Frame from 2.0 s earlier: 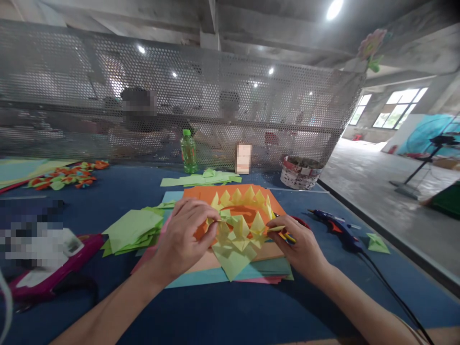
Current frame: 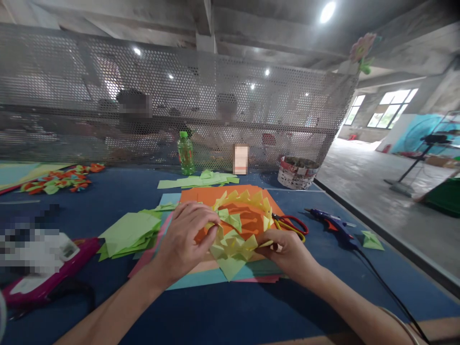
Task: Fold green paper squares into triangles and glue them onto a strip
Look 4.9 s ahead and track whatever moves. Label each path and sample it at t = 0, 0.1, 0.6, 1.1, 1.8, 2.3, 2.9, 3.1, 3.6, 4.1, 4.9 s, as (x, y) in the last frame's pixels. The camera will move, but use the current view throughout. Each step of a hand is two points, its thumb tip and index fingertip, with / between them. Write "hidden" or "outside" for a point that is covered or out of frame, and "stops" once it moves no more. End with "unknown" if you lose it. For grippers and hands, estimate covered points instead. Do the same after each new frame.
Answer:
yellow paper crown: (241, 222) (242, 218) (282, 169) (294, 162) (305, 156) stops
green paper strip with folded triangles: (229, 218) (229, 218) (229, 218) (229, 218) (229, 218) (229, 218) (229, 218) (229, 218) (202, 203) (206, 201) (201, 197)
left hand: (213, 223)/(220, 226) (211, 222)/(219, 214) (212, 227)/(220, 212) (228, 259)/(231, 239) (227, 258)/(231, 237) (227, 257)/(228, 235) (222, 259)/(229, 243) (226, 260)/(230, 241) (226, 262)/(231, 245) (227, 263)/(236, 252) (176, 203)/(173, 197)
right hand: (257, 249)/(256, 252) (263, 238)/(261, 242) (302, 183)/(303, 182) unknown

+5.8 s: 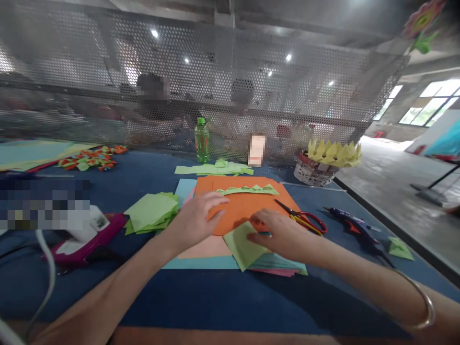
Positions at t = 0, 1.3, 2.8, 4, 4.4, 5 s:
light green paper square: (245, 244) (255, 260) (253, 269) (251, 268) stops
left hand: (223, 208)/(228, 203) (237, 250)/(247, 255) (244, 267)/(253, 260) (241, 272)/(253, 268) unknown
right hand: (251, 232)/(251, 221) (264, 265)/(261, 263) (260, 248)/(264, 254) (262, 249)/(269, 257) (262, 249)/(268, 257) (256, 259)/(264, 259)

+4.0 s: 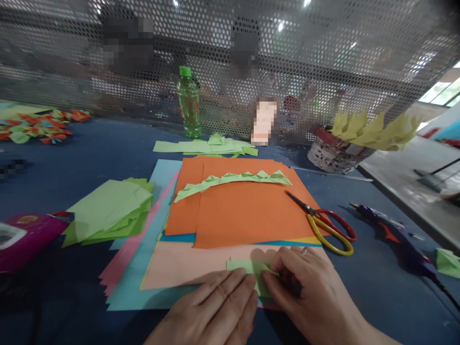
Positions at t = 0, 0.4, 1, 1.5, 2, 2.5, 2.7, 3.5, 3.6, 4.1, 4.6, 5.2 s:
green paper strip with folded triangles: (233, 178) (233, 178) (233, 178) (235, 179) (235, 180) (234, 178) (232, 178) (221, 180) stops
right hand: (271, 269)/(282, 286) (270, 269)/(281, 285) (264, 293)/(277, 296) (266, 291)/(276, 301) (267, 293)/(276, 302) (266, 294)/(276, 302) (266, 294)/(276, 303) (270, 291)/(276, 303) (271, 291)/(276, 301) (268, 278)/(274, 288) (264, 277)/(268, 285) (267, 273)/(267, 271)

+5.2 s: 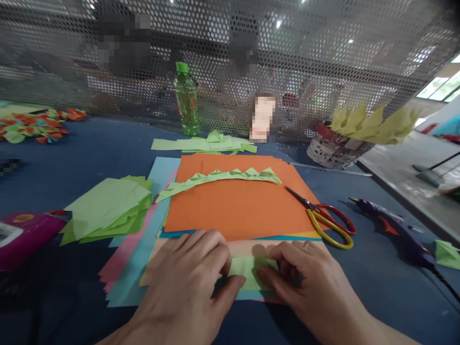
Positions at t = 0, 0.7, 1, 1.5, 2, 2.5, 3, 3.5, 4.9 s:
left hand: (230, 267)/(221, 278) (228, 259)/(221, 276) (228, 259)/(226, 266) (243, 318)/(261, 289) (242, 319)/(259, 290) (244, 329)/(262, 293) (245, 329)/(258, 293) (239, 325)/(256, 294) outside/(237, 306)
right hand: (267, 268)/(267, 266) (265, 263)/(272, 270) (266, 262)/(275, 271) (264, 263)/(281, 273) (264, 263)/(281, 274) (264, 268)/(274, 268) (269, 277)/(266, 252) (262, 283)/(264, 252) (292, 282)/(272, 250)

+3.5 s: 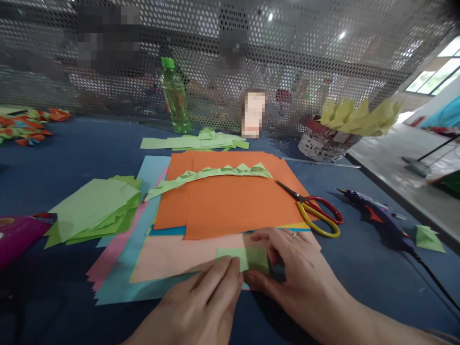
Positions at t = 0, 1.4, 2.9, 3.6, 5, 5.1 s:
light green paper square: (242, 261) (242, 265) (241, 271) (240, 270) (241, 259) (241, 260)
left hand: (227, 313)/(245, 284) outside/(227, 297) (237, 271)/(235, 256) (212, 255)/(230, 238) (222, 299)/(232, 301) (221, 309)/(232, 303)
right hand: (253, 274)/(254, 245) (281, 271)/(261, 242) (272, 250)/(266, 262) (259, 281)/(254, 293) (252, 276)/(261, 288) (252, 273)/(262, 285)

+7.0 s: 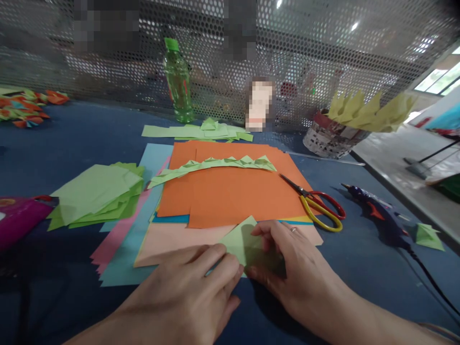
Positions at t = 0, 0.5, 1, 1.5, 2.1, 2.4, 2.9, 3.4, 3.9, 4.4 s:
light green paper square: (247, 247) (248, 249) (251, 250) (255, 251) (254, 251) (254, 253) (253, 252) (258, 253) (259, 241) (259, 241)
left hand: (237, 287)/(238, 283) (245, 296)/(241, 284) (261, 312)/(249, 277) (258, 299)/(249, 278) (251, 290)/(251, 279) (248, 293)/(246, 285) (244, 286)/(249, 277) (252, 299)/(254, 297) (251, 285)/(258, 263) (248, 293)/(259, 270)
right hand: (259, 265)/(256, 240) (266, 268)/(261, 248) (269, 271)/(260, 244) (301, 257)/(264, 242) (281, 244)/(266, 220) (284, 244)/(266, 227) (276, 265)/(267, 272) (278, 278)/(271, 284) (275, 263)/(266, 272) (269, 262)/(280, 268)

